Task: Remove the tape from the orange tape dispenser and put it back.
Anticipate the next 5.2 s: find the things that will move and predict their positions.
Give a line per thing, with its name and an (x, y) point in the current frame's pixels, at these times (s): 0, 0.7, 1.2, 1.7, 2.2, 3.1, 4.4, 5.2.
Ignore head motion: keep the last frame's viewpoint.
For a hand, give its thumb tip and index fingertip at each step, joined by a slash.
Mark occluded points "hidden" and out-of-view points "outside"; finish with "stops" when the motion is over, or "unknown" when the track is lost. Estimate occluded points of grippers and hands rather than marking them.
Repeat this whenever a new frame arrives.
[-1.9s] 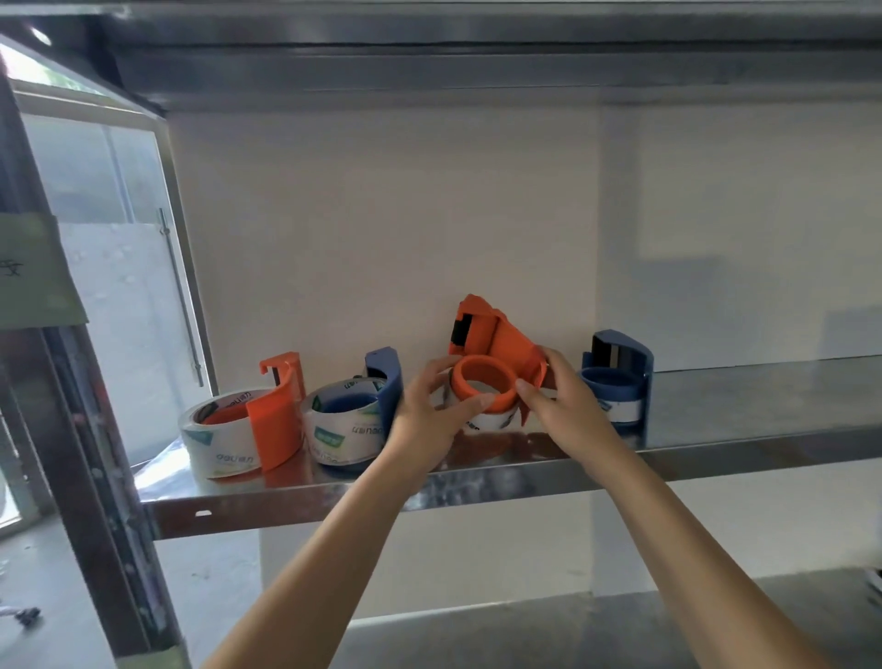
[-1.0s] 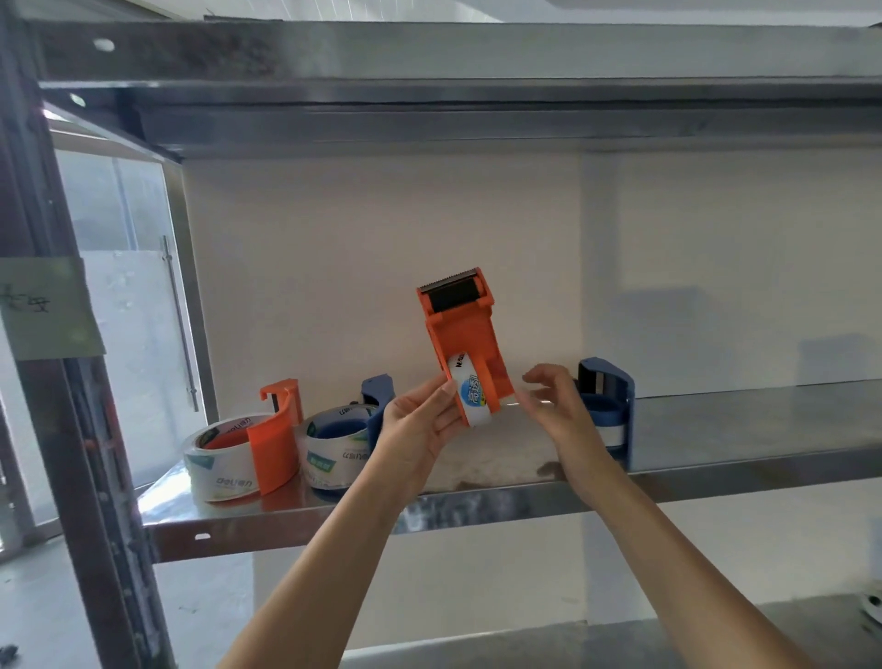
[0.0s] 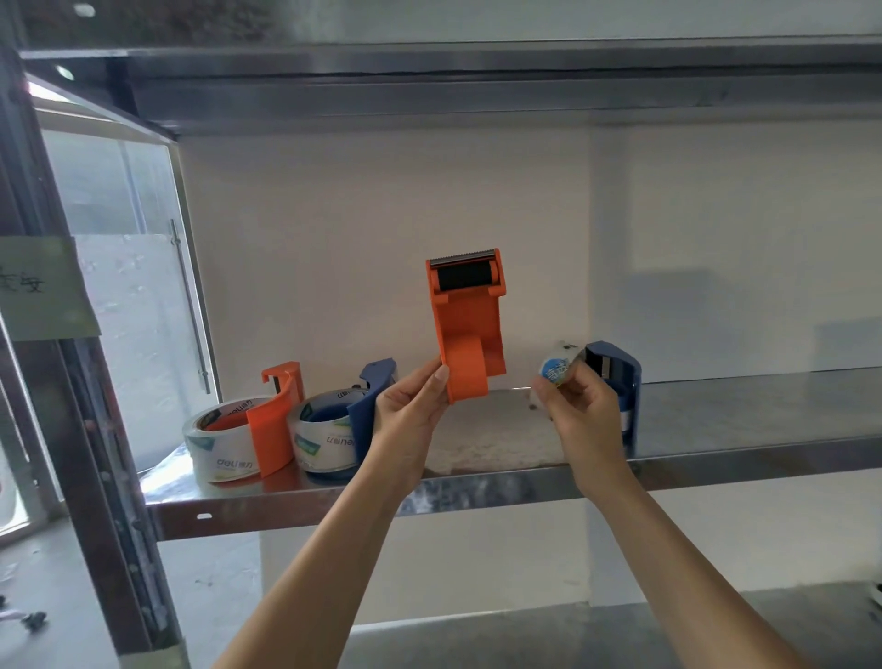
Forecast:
orange tape dispenser: (467, 324) (483, 383) (484, 403) (479, 410) (496, 432) (496, 432) hidden hidden
narrow tape roll with blue logo: (555, 371) (553, 367) (543, 375) (537, 363) (551, 341) outside outside outside
left hand: (445, 370)/(456, 355) (442, 388)/(464, 390) (432, 396)/(454, 392) (461, 360)/(466, 351) (554, 367)/(553, 372) outside outside outside
right hand: (532, 378)/(534, 374) (537, 377)/(531, 371) (527, 379)/(527, 371) (522, 381)/(527, 380) (539, 371)/(544, 374) outside outside outside

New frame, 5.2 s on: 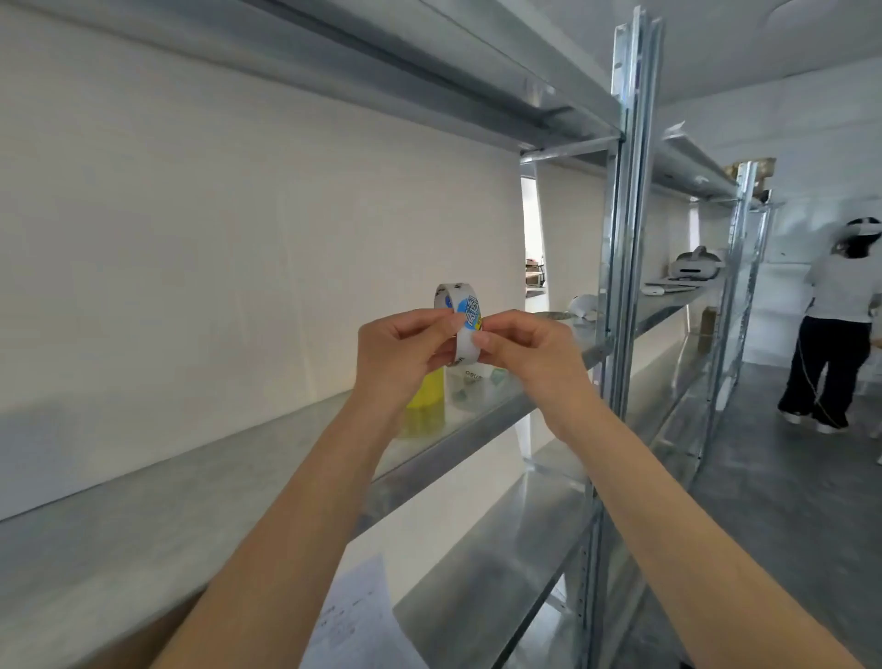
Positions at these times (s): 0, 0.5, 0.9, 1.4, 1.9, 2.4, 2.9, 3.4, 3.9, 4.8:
narrow tape roll with blue logo: (459, 323) (456, 302) (457, 309) (463, 302) (473, 301) (484, 352) (489, 361) (493, 364) (493, 364) hidden
wide clear tape roll with green label: (480, 370) (480, 370) (477, 351) (499, 323) (532, 283) (542, 291) (548, 295) (535, 298) (525, 304) outside
left hand: (460, 321)/(459, 320) (449, 298)/(444, 296) (448, 308)/(444, 307) (451, 301)/(449, 301) (461, 302)/(457, 299) (480, 355)/(479, 355) (484, 339)/(486, 341) (518, 325)/(511, 313) (505, 326)/(504, 314) outside
right hand: (477, 339)/(473, 331) (473, 326)/(472, 320) (477, 355)/(478, 348) (501, 334)/(505, 332) (532, 298)/(534, 304) (538, 310)/(540, 316) (543, 314)/(546, 320) (530, 317)/(532, 323) (519, 323)/(518, 316) outside

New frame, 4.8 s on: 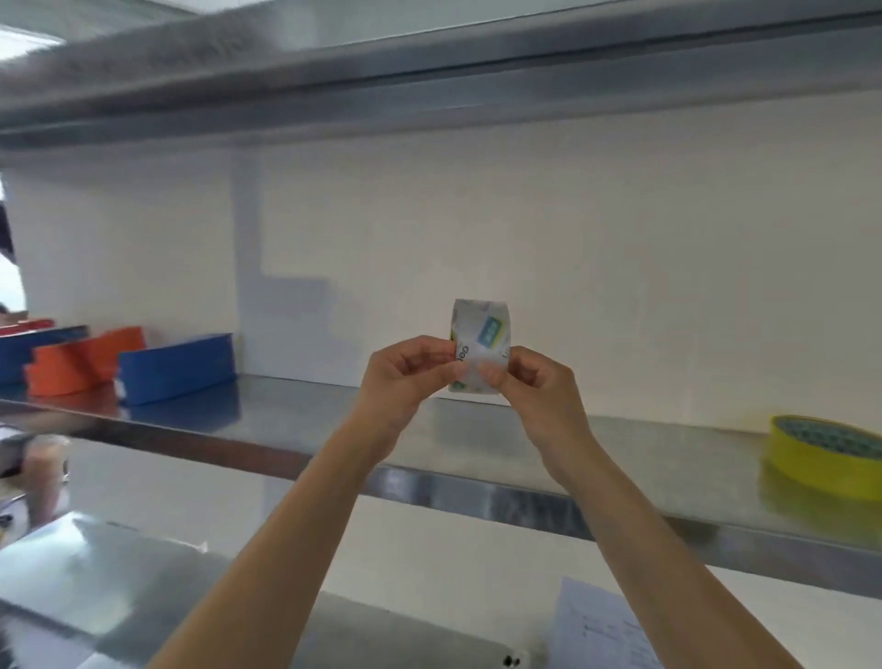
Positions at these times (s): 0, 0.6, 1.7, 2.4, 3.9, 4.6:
wide clear tape roll with green label: (480, 346) (127, 339) outside outside (13, 305) (51, 309)
left hand: (461, 371)/(462, 356) (100, 362)/(108, 350) outside outside outside/(20, 308) (58, 390)/(104, 363)
right hand: (478, 364)/(475, 365) (126, 357)/(131, 356) outside outside (15, 312)/(18, 304) (53, 314)/(50, 311)

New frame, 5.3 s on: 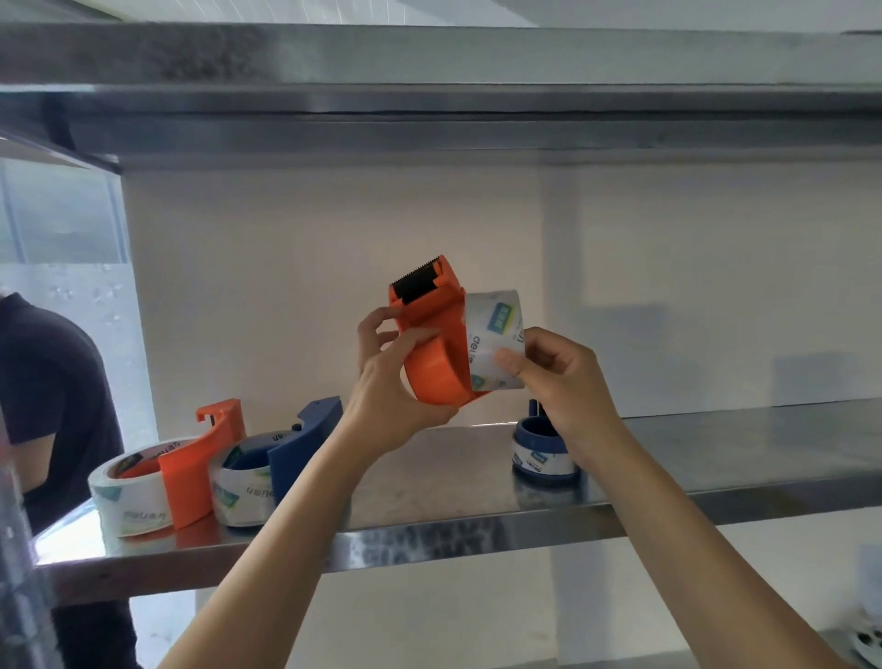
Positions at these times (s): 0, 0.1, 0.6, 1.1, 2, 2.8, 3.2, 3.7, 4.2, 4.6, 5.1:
orange tape dispenser: (436, 332) (435, 325) (450, 308) (484, 301) (397, 340) (432, 304) (423, 341) (442, 364) (448, 384) (461, 359) (452, 320)
wide clear tape roll with green label: (493, 339) (493, 341) (481, 361) (487, 349) (405, 392) (434, 375) (435, 397) (444, 415) (439, 433) (444, 417) (429, 394)
left hand: (460, 410)/(441, 334) (459, 403)/(443, 325) (468, 392)/(458, 310) (446, 361)/(445, 320) (452, 422)/(450, 413) (476, 414)/(475, 390) (485, 389)/(473, 370) (478, 411)/(471, 399) (471, 423)/(468, 410) (486, 424)/(480, 405) (437, 393)/(451, 393)
right hand: (496, 349)/(492, 351) (493, 352)/(493, 350) (479, 372)/(471, 345) (479, 372)/(483, 344) (464, 409)/(467, 376) (409, 309)/(401, 305) (421, 307)/(416, 300) (473, 195)/(468, 184) (465, 203)/(462, 197) (459, 234)/(457, 235) (462, 271)/(431, 280)

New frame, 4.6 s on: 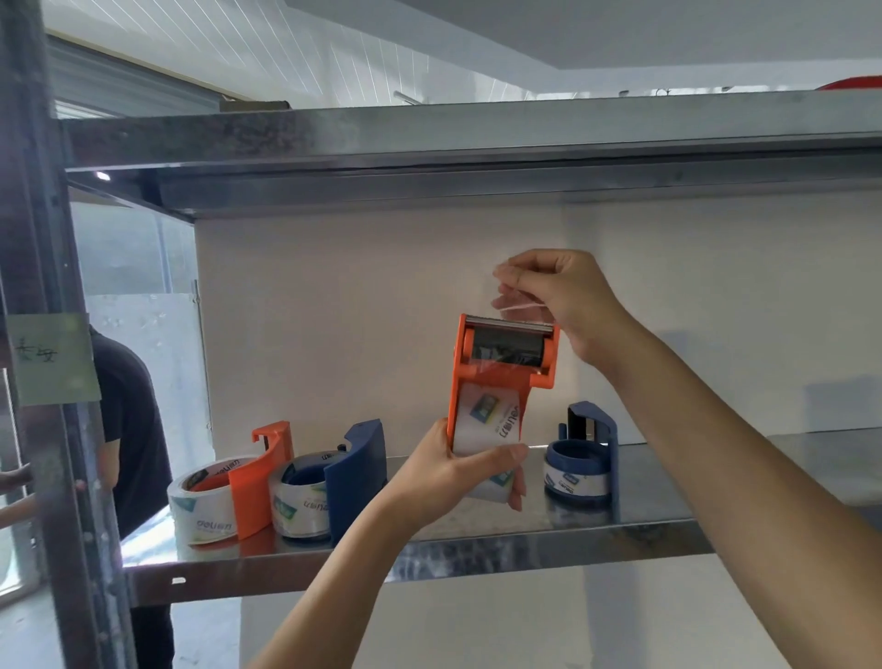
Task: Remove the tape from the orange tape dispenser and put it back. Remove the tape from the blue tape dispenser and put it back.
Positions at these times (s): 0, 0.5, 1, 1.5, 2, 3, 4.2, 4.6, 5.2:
orange tape dispenser: (500, 386) (495, 353) (454, 334) (495, 311) (490, 321) (458, 412) (454, 460) (462, 457) (462, 457)
wide clear tape roll with green label: (487, 439) (476, 418) (453, 398) (489, 364) (480, 373) (446, 448) (434, 483) stops
left hand: (524, 446)/(519, 428) (485, 417)/(496, 417) (428, 347)/(458, 381) (449, 385)/(457, 356) (441, 390)/(444, 363) (412, 445)/(431, 442) (450, 482)/(405, 444) (439, 445)/(406, 428) (562, 435)/(538, 408)
right hand: (495, 276)/(494, 276) (502, 309)/(474, 317) (496, 348)/(456, 330) (548, 322)/(515, 310) (529, 335)/(510, 325) (474, 431)/(461, 402) (474, 433)/(473, 481) (471, 430)/(480, 489) (604, 407)/(614, 381)

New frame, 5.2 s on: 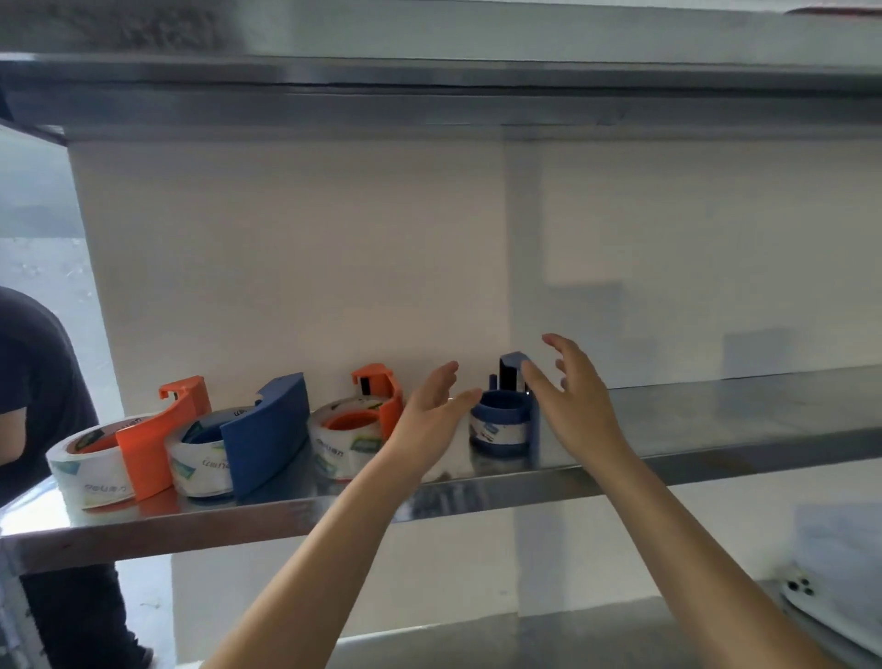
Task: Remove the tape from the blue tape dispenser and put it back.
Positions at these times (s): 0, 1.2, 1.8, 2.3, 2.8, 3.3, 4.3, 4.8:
blue tape dispenser: (504, 407) (525, 367) (494, 354) (517, 325) (504, 323) (492, 309) (497, 389) (487, 403)
narrow white printed tape roll: (498, 430) (505, 403) (477, 376) (508, 363) (535, 363) (590, 328) (566, 372) (564, 368)
left hand: (480, 386)/(462, 358) (515, 394)/(476, 365) (501, 377)/(484, 362) (518, 408)/(516, 372) (487, 392)/(491, 366) (472, 371)/(474, 346) (460, 419)/(473, 411) (480, 393)/(474, 357)
right hand: (525, 356)/(539, 331) (542, 410)/(553, 365) (549, 378)/(554, 337) (496, 382)/(507, 330) (525, 373)/(538, 320) (596, 327)/(575, 304) (585, 344)/(544, 349) (580, 341)/(552, 345)

